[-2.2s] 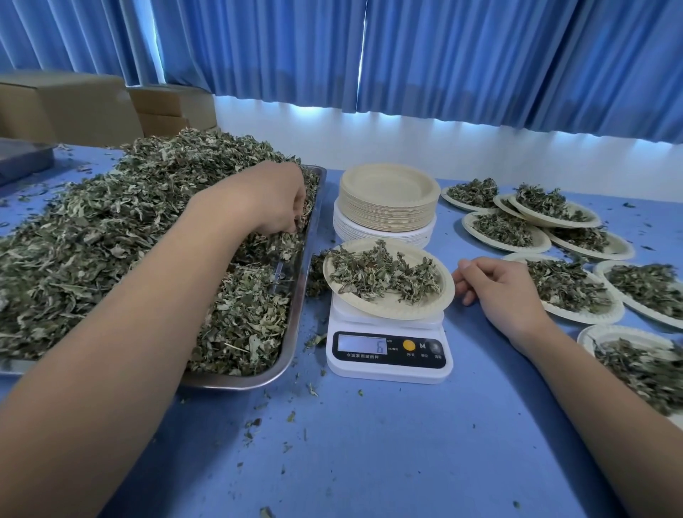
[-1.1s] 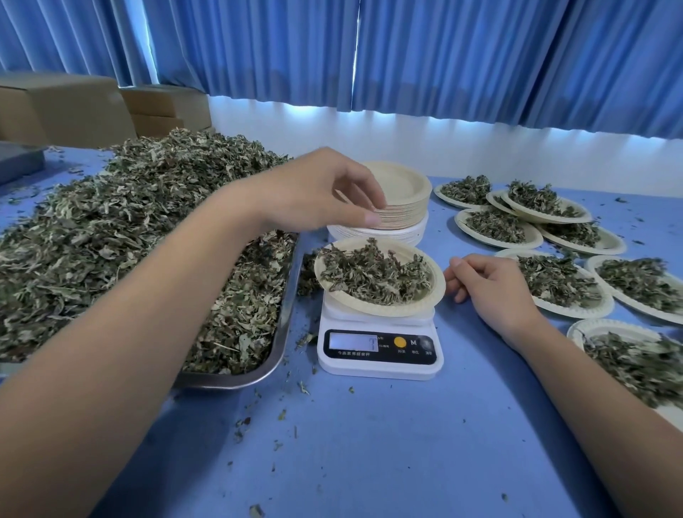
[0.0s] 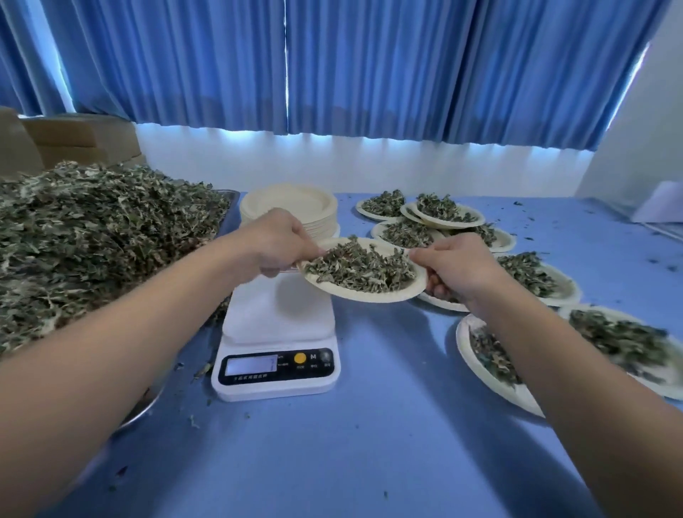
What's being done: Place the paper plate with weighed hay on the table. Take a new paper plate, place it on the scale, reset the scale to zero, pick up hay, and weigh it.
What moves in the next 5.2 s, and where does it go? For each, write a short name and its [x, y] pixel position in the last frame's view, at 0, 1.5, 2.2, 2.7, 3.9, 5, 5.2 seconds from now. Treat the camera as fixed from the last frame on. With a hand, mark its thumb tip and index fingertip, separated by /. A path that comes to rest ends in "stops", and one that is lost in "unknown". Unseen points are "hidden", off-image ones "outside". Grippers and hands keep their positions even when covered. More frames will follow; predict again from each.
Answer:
beige paper plate: [363, 270] [479, 251] hidden hidden [470, 251] stops
beige paper plate: [288, 203] [288, 203] [288, 203] [282, 200] [285, 235] [289, 294] [289, 294]
left hand: [324, 254]/[306, 258] [443, 241]/[435, 241] [313, 198]/[326, 199] [267, 216]/[276, 217] [258, 262]/[271, 258] [197, 257]/[216, 214] [199, 254]/[217, 229]
right hand: [410, 255]/[415, 273] [503, 238]/[511, 242] [337, 188]/[330, 199] [283, 218]/[279, 226] [289, 270]/[287, 265] [362, 263]/[356, 275] [356, 265]/[349, 274]

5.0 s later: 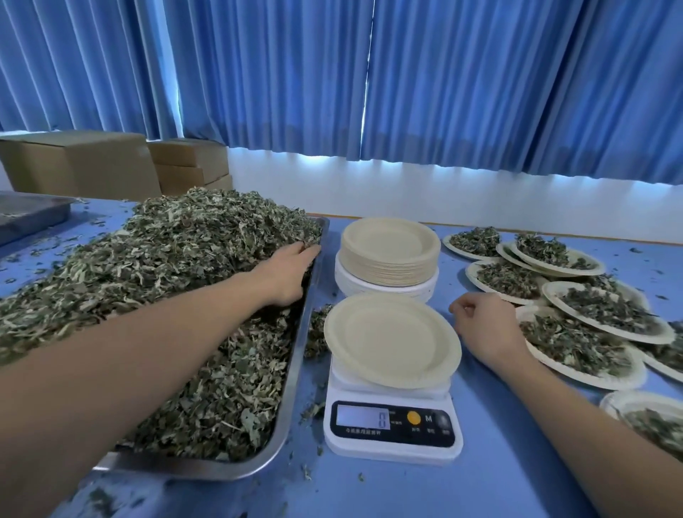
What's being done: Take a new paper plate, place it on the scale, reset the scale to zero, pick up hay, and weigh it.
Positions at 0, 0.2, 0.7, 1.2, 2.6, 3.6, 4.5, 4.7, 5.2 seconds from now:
handful of dried hay: hidden hidden hidden [285, 279] [394, 334] stops
left hand: [293, 283]/[314, 242] [295, 281]/[312, 257] [297, 283]/[302, 258] [278, 297]/[287, 282] [342, 249]/[346, 251] [292, 303]/[324, 285] [358, 251]/[361, 266] [289, 317]/[291, 306] [293, 290]/[303, 278]
right hand: [463, 309]/[455, 321] [456, 310]/[447, 318] [456, 315]/[446, 324] [453, 315]/[444, 322] stops

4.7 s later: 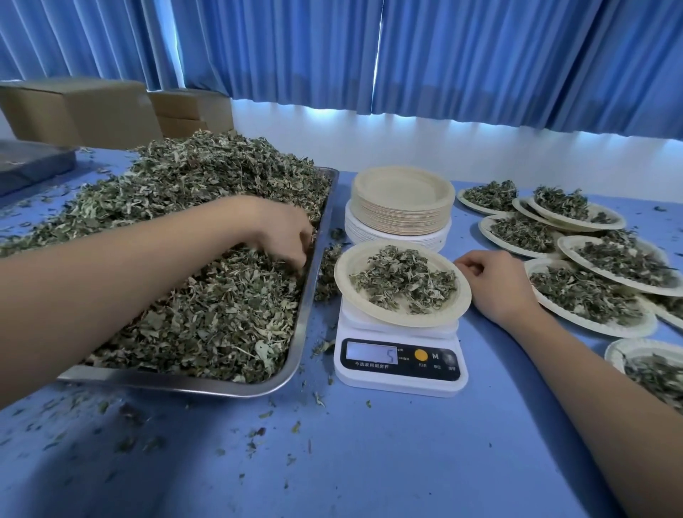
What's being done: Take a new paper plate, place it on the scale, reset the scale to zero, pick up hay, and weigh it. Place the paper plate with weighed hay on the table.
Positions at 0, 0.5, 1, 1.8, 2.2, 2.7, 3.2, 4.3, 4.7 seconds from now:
beige paper plate: [402, 282] [402, 282] [402, 282] [402, 282] [402, 282] [402, 282] [402, 282] [613, 250] [642, 246]
handful of dried hay: [403, 281] [403, 281] [403, 281] [403, 281] [403, 281] [403, 281] [403, 281] [612, 247] [640, 243]
pinch of dried hay: hidden [309, 229] [309, 237] [380, 205] [376, 249] [376, 249] [376, 249] hidden hidden
left hand: [300, 262]/[301, 253] [303, 235]/[313, 224] [300, 234]/[314, 227] [370, 213]/[385, 204] [352, 241]/[394, 209] [290, 284]/[295, 255] [298, 228]/[309, 230] [579, 222]/[555, 222] [607, 233]/[598, 236]
right hand: [458, 266]/[451, 274] [459, 267]/[451, 275] [460, 269]/[451, 276] [456, 268]/[451, 278] [458, 269]/[451, 278] [458, 268]/[450, 278] [466, 252]/[457, 272] [661, 266]/[664, 275] outside

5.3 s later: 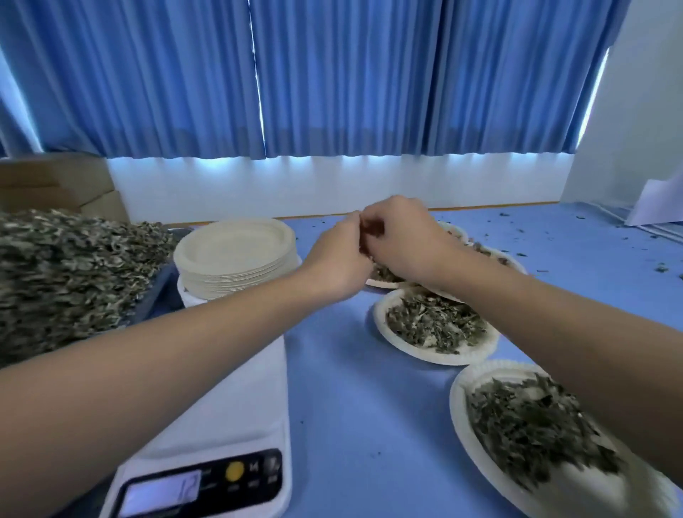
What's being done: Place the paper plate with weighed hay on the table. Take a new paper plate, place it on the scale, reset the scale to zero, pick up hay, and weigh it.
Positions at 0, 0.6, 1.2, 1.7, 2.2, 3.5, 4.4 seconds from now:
beige paper plate: [235, 247] [235, 247] [226, 243] [218, 235] [202, 370] [241, 371] [241, 371]
handful of dried hay: hidden hidden hidden hidden hidden [126, 289] [248, 369]
left hand: [352, 251]/[370, 233] [204, 269]/[219, 266] [202, 265]/[216, 256] [200, 244]/[214, 237] [168, 430]/[189, 404] [103, 304]/[104, 301] [259, 361]/[251, 353]
right hand: [369, 235]/[369, 248] [219, 263]/[228, 269] [230, 261]/[233, 268] [223, 233]/[227, 243] [249, 411]/[212, 401] [316, 322]/[306, 336] [314, 325]/[306, 336]

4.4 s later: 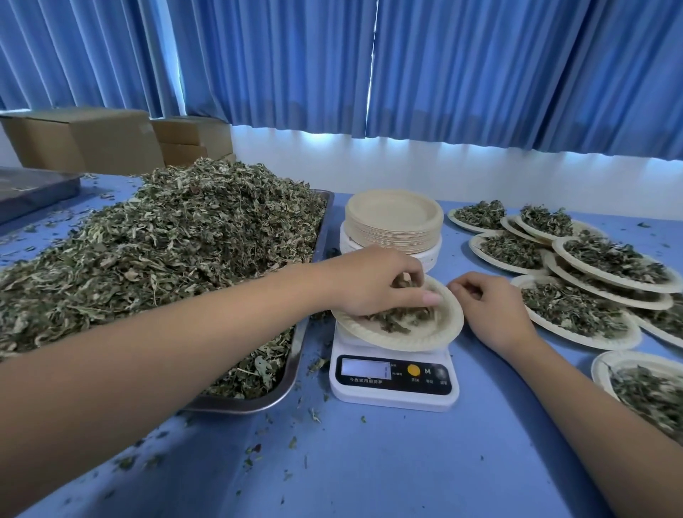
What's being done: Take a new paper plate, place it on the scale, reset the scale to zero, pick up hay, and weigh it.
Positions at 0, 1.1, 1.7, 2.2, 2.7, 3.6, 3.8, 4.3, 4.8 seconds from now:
left hand: [439, 297]/[418, 293] [281, 291]/[285, 289] [292, 275]/[302, 266] [289, 274]/[302, 268] [290, 251]/[297, 247] [289, 275]/[293, 283] [287, 283]/[290, 287] [285, 284]/[290, 288] [288, 315]/[288, 301]

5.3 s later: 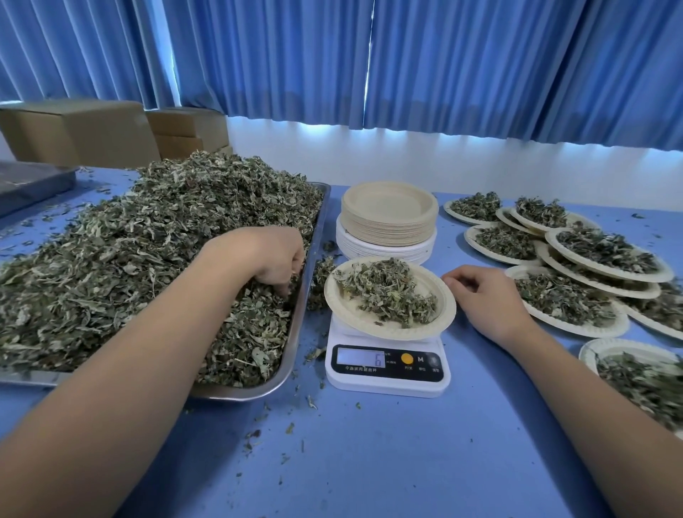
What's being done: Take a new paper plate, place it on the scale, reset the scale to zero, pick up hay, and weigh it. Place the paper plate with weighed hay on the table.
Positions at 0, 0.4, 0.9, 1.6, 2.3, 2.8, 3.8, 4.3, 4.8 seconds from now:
beige paper plate: [390, 298] [390, 298] [390, 298] [390, 298] [390, 298] [390, 298] [390, 298] [413, 294] [529, 266]
handful of dried hay: [387, 293] [387, 293] [387, 293] [387, 293] [387, 293] [387, 293] [387, 293] [411, 287] [527, 261]
left hand: [287, 292]/[293, 277] [283, 305]/[285, 291] [292, 282]/[293, 268] [310, 241]/[314, 233] [301, 254]/[304, 252] [289, 294]/[290, 274] [331, 251]/[325, 260] [368, 262]/[361, 270] [472, 253]/[472, 252]
right hand: [447, 279]/[440, 289] [447, 279]/[440, 288] [446, 280]/[440, 289] [446, 279]/[440, 289] [445, 280]/[438, 288] [446, 280]/[439, 290] [448, 263]/[442, 287] [453, 276]/[450, 288] [561, 248]/[560, 255]

